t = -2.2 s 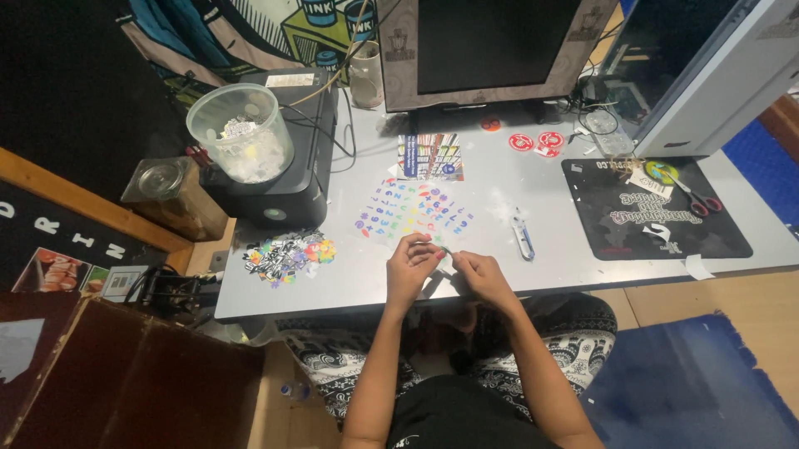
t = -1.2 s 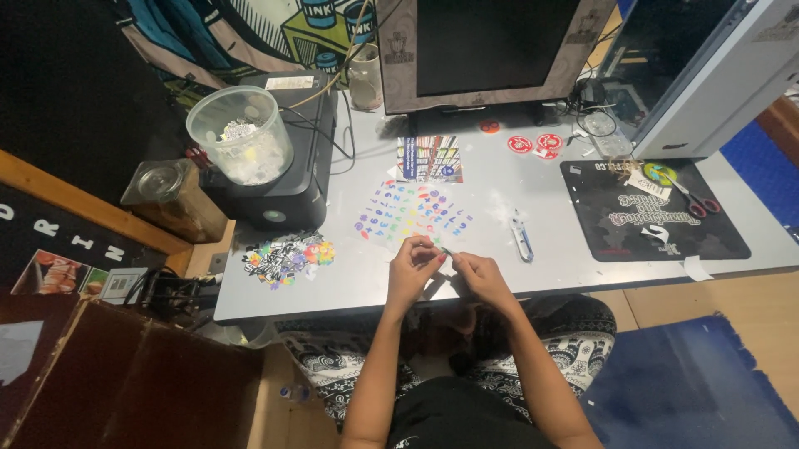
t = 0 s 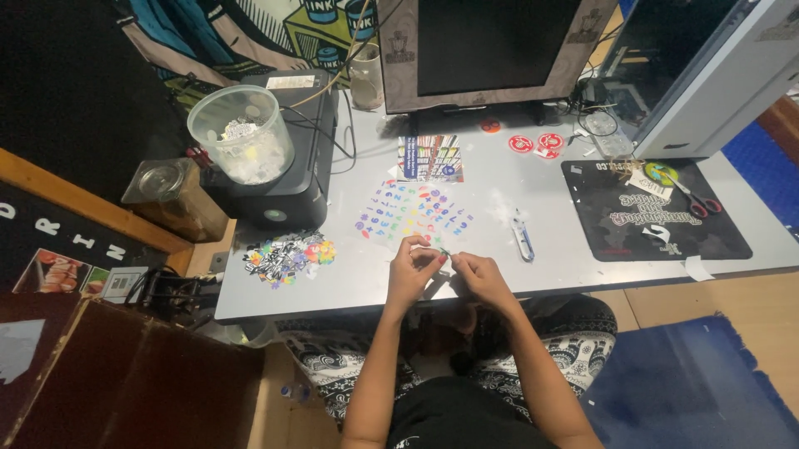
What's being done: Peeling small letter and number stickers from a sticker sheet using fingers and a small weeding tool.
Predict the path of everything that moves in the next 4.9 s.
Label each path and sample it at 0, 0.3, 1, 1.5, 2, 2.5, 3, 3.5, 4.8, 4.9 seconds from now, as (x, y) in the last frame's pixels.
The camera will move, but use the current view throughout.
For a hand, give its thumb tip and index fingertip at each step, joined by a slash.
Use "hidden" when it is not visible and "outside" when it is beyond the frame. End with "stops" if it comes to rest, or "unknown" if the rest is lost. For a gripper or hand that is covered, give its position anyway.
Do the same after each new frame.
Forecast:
left hand: (447, 259)/(427, 248) (447, 259)/(429, 248) (438, 253)/(424, 246) (442, 255)/(430, 249) (437, 252)/(440, 245) (436, 252)/(430, 241) (432, 250)/(435, 242) (436, 252)/(440, 244) (426, 246)/(428, 242) (416, 245)/(417, 240)
right hand: (452, 254)/(458, 279) (454, 254)/(459, 277) (452, 255)/(460, 278) (454, 254)/(460, 277) (462, 247)/(456, 263) (460, 247)/(455, 263) (447, 257)/(442, 267) (451, 257)/(448, 273) stops

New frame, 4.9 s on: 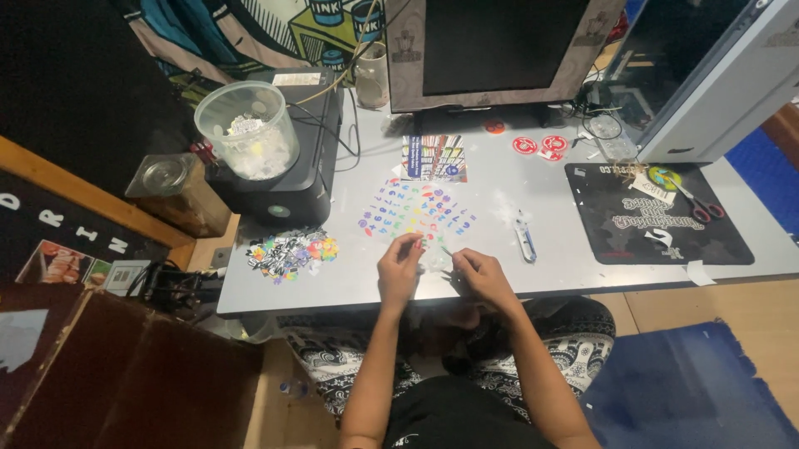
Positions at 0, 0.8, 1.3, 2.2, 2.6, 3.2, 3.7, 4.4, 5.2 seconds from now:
translucent sticker strip with green letters: (436, 258) (419, 262) hidden hidden hidden (448, 247) (441, 226) (450, 232) (449, 242)
small dark weeding tweezers: (449, 253) (460, 249) (462, 243) (458, 243) (465, 245) (469, 233) (456, 268) (451, 250) (452, 248)
tiny peeled sticker piece: (422, 242) (332, 253) hidden hidden hidden hidden hidden hidden hidden
left hand: (419, 243)/(420, 237) (343, 239)/(343, 239) (449, 271)/(448, 257) (454, 294)/(452, 285) (455, 266)/(452, 266) (451, 249)/(450, 248) (432, 240)/(426, 232) (432, 245)/(434, 236) (441, 251)/(429, 228)
right hand: (454, 255)/(452, 270) (450, 255)/(453, 260) (456, 249)/(458, 256) (450, 252)/(453, 258) (456, 249)/(458, 255) (469, 239)/(456, 242) (454, 247)/(443, 247) (456, 247)/(448, 264) (458, 247)/(452, 263)

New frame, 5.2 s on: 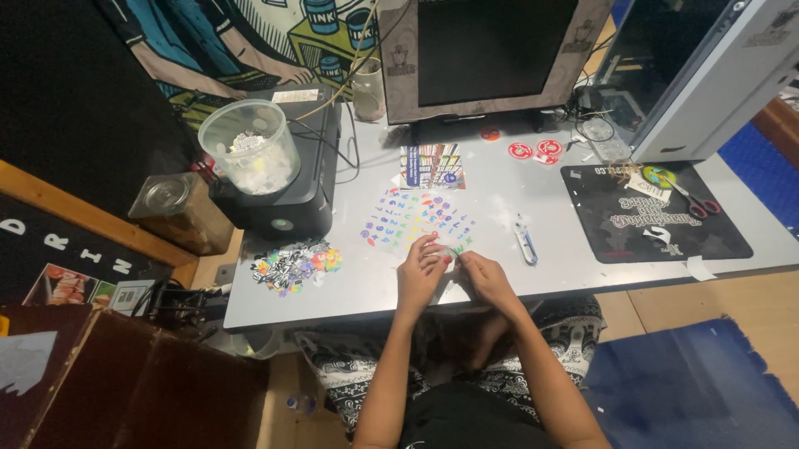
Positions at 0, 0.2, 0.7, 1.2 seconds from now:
left hand: (448, 258)/(434, 237) (447, 258)/(435, 241) (451, 262)/(440, 247) (451, 261)/(441, 251)

